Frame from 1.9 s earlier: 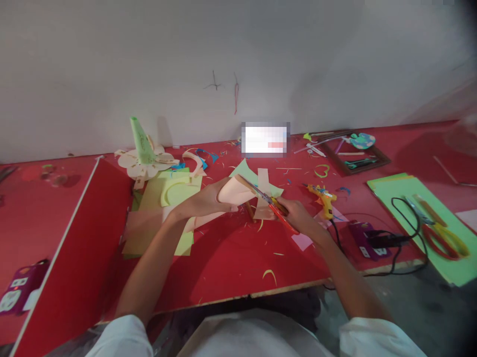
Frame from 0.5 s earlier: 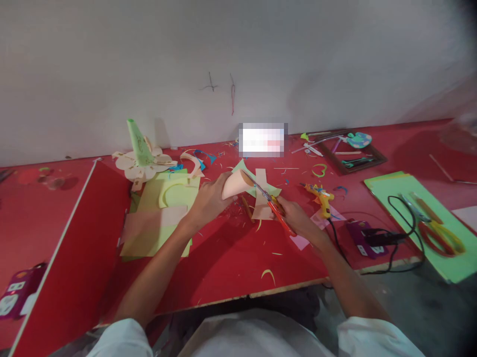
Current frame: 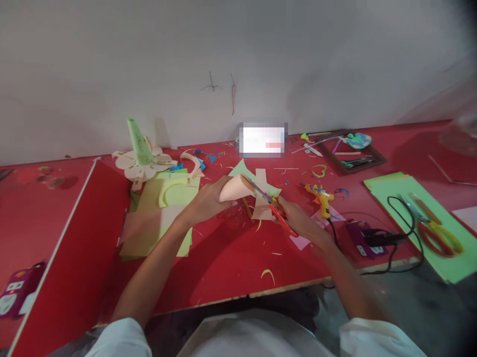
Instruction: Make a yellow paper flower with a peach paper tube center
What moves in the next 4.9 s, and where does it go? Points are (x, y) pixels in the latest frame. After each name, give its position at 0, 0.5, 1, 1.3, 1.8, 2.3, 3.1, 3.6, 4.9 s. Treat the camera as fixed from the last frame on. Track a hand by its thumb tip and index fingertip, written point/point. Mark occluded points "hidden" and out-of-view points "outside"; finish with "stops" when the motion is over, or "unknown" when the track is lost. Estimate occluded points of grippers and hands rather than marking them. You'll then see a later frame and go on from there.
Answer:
orange and yellow handled scissors: (270, 201) (270, 202) (269, 202) (269, 203) (269, 203) (269, 202) (273, 208) (269, 208) (291, 209)
left hand: (234, 201)/(236, 181) (234, 203)/(237, 182) (236, 205)/(234, 171) (231, 193)/(231, 167) (230, 196)/(233, 177) (229, 200)/(232, 181) (228, 199)/(229, 180) (230, 208)/(234, 194) (225, 197)/(239, 183)
right hand: (272, 215)/(276, 213) (272, 214)/(274, 214) (269, 213)/(273, 215) (266, 214)/(272, 214) (270, 213)/(273, 213) (265, 213)/(276, 215) (270, 224)/(274, 218) (269, 219)/(272, 218) (253, 196)/(247, 194)

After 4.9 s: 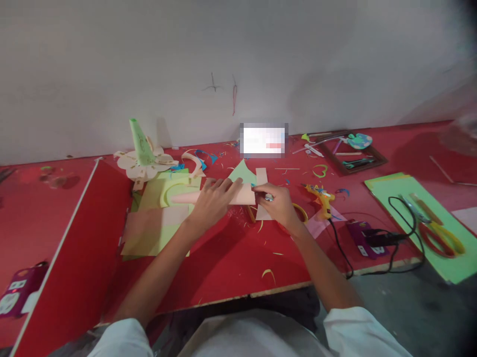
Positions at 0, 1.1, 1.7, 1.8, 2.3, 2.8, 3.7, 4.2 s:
peach paper cone: (230, 195) (232, 197) (237, 199) (237, 199) (237, 196) (245, 180) (225, 200) (229, 194)
left hand: (226, 196)/(241, 183) (227, 198)/(243, 181) (237, 204)/(248, 182) (241, 207)/(247, 182) (233, 201)/(248, 183) (199, 176)/(201, 183) (206, 165)/(219, 163) (227, 173)/(220, 169)
right hand: (255, 196)/(248, 194) (251, 203)/(241, 196) (248, 206)/(242, 199) (246, 206)/(241, 198) (261, 189)/(251, 193) (276, 182)/(274, 186) (241, 204)/(232, 197) (239, 207)/(239, 190)

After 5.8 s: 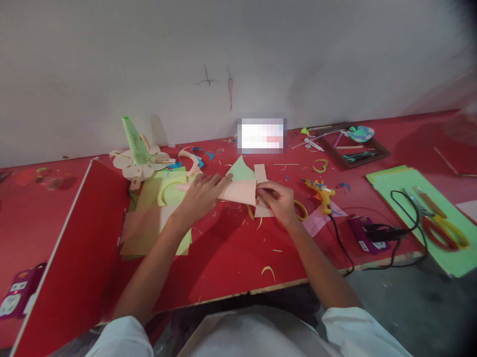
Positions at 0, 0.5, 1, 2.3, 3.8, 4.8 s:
peach paper cone: (231, 191) (233, 191) (238, 195) (216, 172) (215, 171) (218, 176)
orange and yellow handled scissors: (297, 207) (297, 207) (297, 207) (276, 197) (268, 202) (266, 201)
left hand: (215, 190)/(232, 177) (219, 194)/(234, 178) (240, 216)/(240, 177) (223, 177)/(219, 174) (216, 178)/(213, 170) (222, 183)/(219, 176)
right hand: (258, 189)/(256, 190) (260, 188)/(257, 186) (256, 188)/(255, 186) (284, 210)/(285, 200) (268, 216)/(271, 214) (268, 213)/(275, 215)

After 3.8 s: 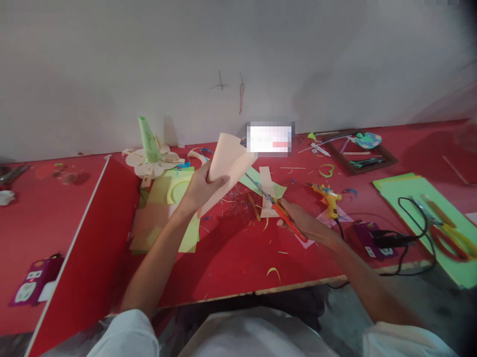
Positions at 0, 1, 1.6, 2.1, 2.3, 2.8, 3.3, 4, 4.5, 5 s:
peach paper cone: (226, 171) (228, 176) (231, 182) (230, 173) (230, 172) (230, 176) (229, 174) (232, 181) (233, 187) (234, 191)
left hand: (227, 177)/(223, 170) (233, 182)/(229, 176) (234, 186)/(230, 182) (228, 180)/(223, 177) (228, 179)/(219, 179) (232, 181)/(221, 182) (232, 181)/(226, 177) (236, 184)/(227, 179) (240, 188)/(234, 161) (243, 192)/(236, 160)

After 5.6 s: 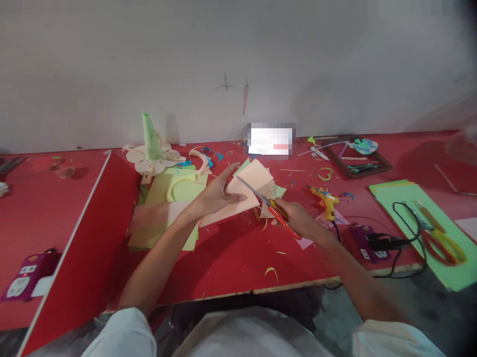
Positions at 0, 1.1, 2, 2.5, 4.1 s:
peach paper cone: (236, 195) (232, 183) (234, 187) (234, 183) (234, 182)
orange and yellow handled scissors: (268, 202) (282, 201) (281, 200) hidden (281, 207)
left hand: (246, 196)/(245, 164) (236, 194)/(234, 172) (244, 201)/(247, 174) (244, 199)/(242, 168) (239, 195)/(238, 173)

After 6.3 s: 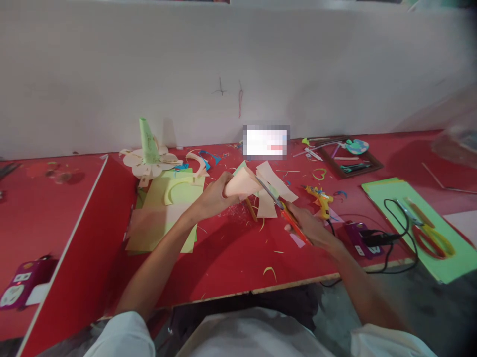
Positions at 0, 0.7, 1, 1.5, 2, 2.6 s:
peach paper cone: (238, 184) (237, 183) (236, 184) (234, 182) (232, 184) (221, 181)
orange and yellow handled scissors: (281, 204) (281, 204) (281, 204) (282, 205) (285, 206) (269, 199)
left hand: (244, 196)/(236, 184) (246, 198)/(239, 172) (246, 198)/(240, 171) (245, 194)/(239, 169) (241, 200)/(239, 172) (224, 195)/(228, 167)

